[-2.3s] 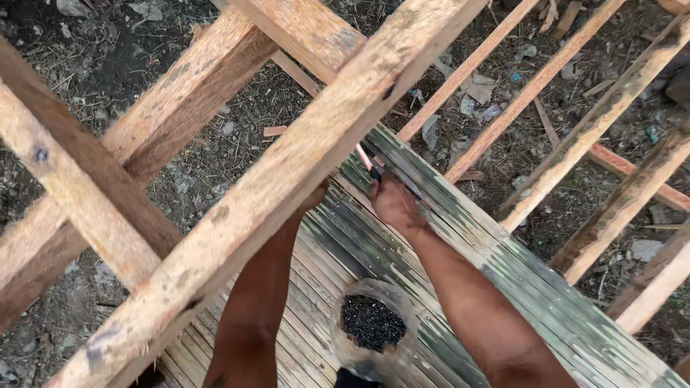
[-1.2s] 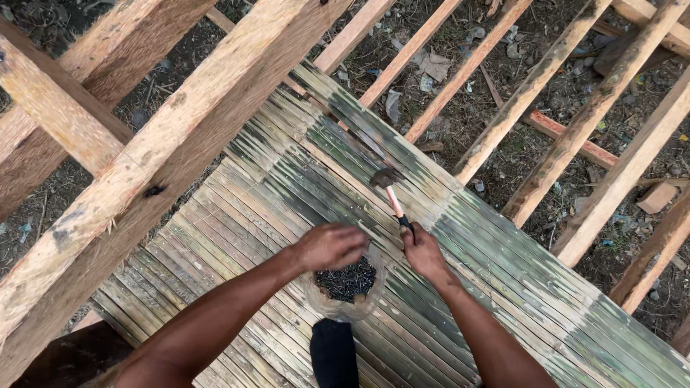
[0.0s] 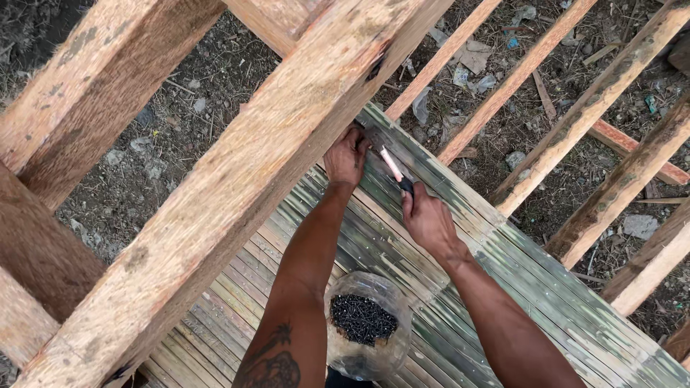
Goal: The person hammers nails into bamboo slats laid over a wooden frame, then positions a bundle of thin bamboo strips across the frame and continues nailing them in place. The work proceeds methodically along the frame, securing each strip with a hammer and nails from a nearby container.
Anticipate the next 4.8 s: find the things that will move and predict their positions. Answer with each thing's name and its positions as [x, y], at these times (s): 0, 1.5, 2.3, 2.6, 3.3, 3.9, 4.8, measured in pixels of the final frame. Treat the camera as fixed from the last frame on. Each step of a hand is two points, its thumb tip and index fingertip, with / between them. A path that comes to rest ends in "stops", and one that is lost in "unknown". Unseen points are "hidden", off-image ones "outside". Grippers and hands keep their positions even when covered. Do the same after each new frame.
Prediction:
claw hammer with pink and black handle: [394, 167] [437, 202] [432, 226] [438, 238] [489, 250] [503, 227] [526, 208]
left hand: [367, 140]/[363, 136] [351, 140]/[343, 138] [389, 324]/[389, 320] [392, 312]/[392, 306] [431, 208]/[432, 201] [424, 213]/[429, 204] [392, 324]/[402, 315]
right hand: [408, 197]/[412, 201] [432, 213]/[432, 207] [447, 256]/[452, 259] [455, 268]/[460, 274] [498, 287]/[503, 290] [504, 276]/[501, 274] [496, 262]/[482, 255]

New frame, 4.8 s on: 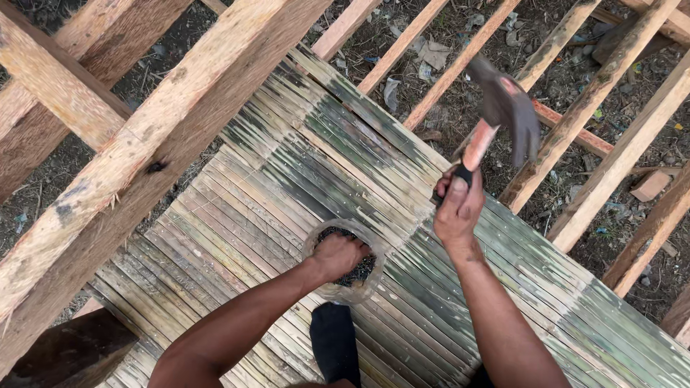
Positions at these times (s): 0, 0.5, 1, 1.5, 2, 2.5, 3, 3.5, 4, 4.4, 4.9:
claw hammer with pink and black handle: [482, 136] [482, 158] [440, 184] [422, 160] [442, 160] [452, 156] [443, 169] [413, 153] [413, 165] [415, 171] [418, 169]
left hand: [355, 253]/[364, 247] [352, 276]/[360, 276] [402, 131]/[404, 125] [402, 143]/[401, 137] [384, 142]/[385, 114] [388, 144]/[382, 113] [383, 146]/[377, 113] [382, 144]/[375, 112] [373, 145]/[368, 121] [364, 245]/[366, 243] [351, 234]/[358, 220]
right hand: [451, 182]/[441, 182] [450, 193]/[442, 182] [441, 212]/[442, 218] [432, 188]/[435, 190] [443, 189]/[445, 192] [446, 177]/[444, 172] [431, 176]/[428, 176] [421, 176]/[419, 181] [420, 187]/[424, 196] [422, 196]/[425, 204] [424, 195]/[426, 204]

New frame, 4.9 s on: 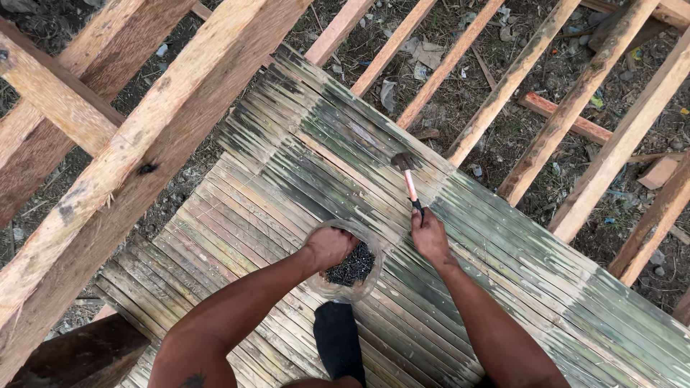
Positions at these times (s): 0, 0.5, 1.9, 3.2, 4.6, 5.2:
claw hammer with pink and black handle: [411, 184] [411, 186] [412, 147] [440, 147] [354, 157] [360, 143]
clear plastic container of nails: [345, 263] [345, 263] [345, 263] [345, 263] [297, 241] [331, 220]
left hand: [342, 247]/[350, 232] [354, 262]/[358, 251] [386, 130]/[391, 128] [378, 128]/[376, 128] [302, 232]/[299, 225] [335, 191]/[338, 184]
right hand: [415, 211]/[418, 219] [413, 211]/[417, 219] [413, 180]/[414, 189] [428, 174]/[427, 179] [361, 183]/[370, 188] [367, 172]/[375, 179]

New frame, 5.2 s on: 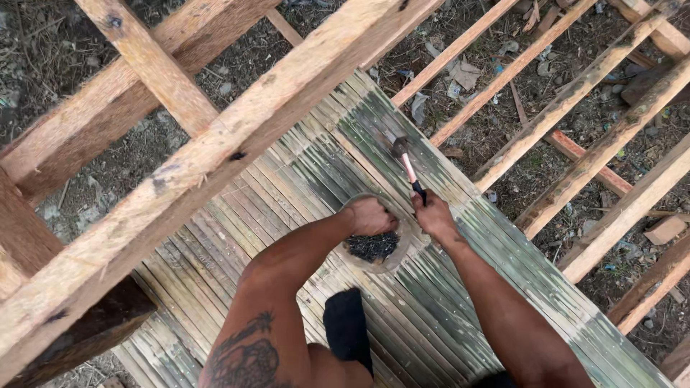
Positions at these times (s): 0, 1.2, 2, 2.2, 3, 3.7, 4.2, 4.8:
claw hammer with pink and black handle: [409, 168] [418, 131] [400, 76] [395, 61] [389, 117] [408, 93] [404, 110] [430, 84]
clear plastic container of nails: [374, 237] [363, 208] stops
left hand: [379, 210]/[382, 204] [359, 85]/[355, 76] [328, 70]/[325, 68] [340, 86]/[339, 84] [374, 213]/[385, 208] [369, 87]/[371, 84] [348, 107]/[357, 74] [359, 111]/[363, 108]
right hand: [415, 196]/[420, 202] [427, 159]/[430, 155] [382, 80]/[384, 79] [392, 66]/[391, 64] [396, 141]/[400, 141] [410, 126]/[410, 129] [412, 125]/[412, 124] [424, 120]/[420, 124]

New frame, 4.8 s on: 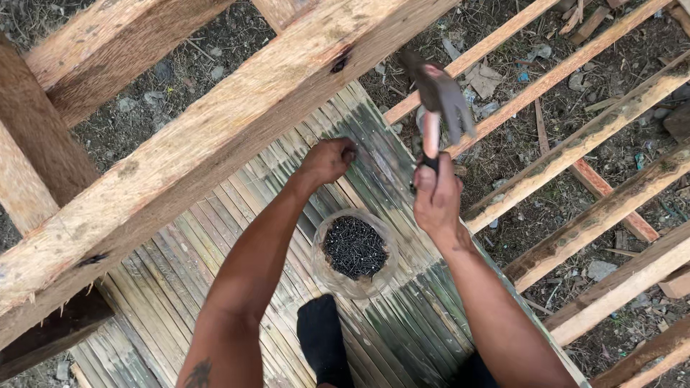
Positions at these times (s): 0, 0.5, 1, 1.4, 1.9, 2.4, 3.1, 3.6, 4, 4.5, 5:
claw hammer with pink and black handle: [431, 127] [407, 152] [396, 141] [375, 110] [370, 100] [358, 114] [403, 174] [423, 168] [435, 130] [430, 134] [414, 136]
left hand: [351, 154]/[356, 148] [371, 238]/[376, 234] [366, 189]/[379, 183] [326, 89]/[329, 83] [315, 98]/[316, 97] [358, 269]/[367, 259] [374, 242]/[374, 240] [386, 111]/[387, 107] [386, 113]/[386, 108] [358, 133]/[367, 90] [361, 126]/[372, 94]
right hand: [423, 168]/[419, 170] [410, 178]/[418, 179] [402, 170]/[406, 168] [380, 122]/[382, 118] [369, 98]/[370, 97] [367, 134]/[370, 137] [409, 204]/[407, 208] [421, 194]/[416, 201] [434, 163]/[433, 168] [426, 153]/[422, 154] [418, 156]/[417, 162]

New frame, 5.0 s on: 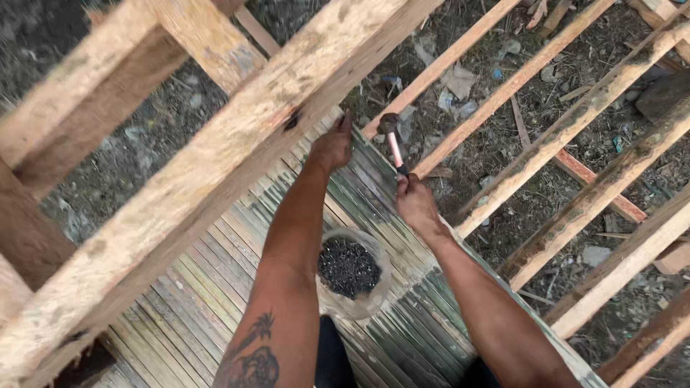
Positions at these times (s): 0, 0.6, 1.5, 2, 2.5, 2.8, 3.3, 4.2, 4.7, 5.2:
claw hammer with pink and black handle: [395, 149] [377, 163] [374, 135] [376, 117] [378, 100] [356, 108] [537, 317] outside hidden hidden
left hand: [341, 142]/[349, 107] [359, 257]/[366, 246] [323, 124]/[324, 112] [308, 138]/[310, 126] [298, 140]/[300, 127] [309, 149]/[314, 135] [509, 253]/[511, 245] outside outside outside
right hand: [401, 170]/[401, 175] [389, 188]/[394, 188] [383, 167]/[387, 168] [353, 131]/[352, 131] [359, 106]/[360, 107] [356, 113]/[360, 115] [496, 337]/[506, 342] outside outside outside

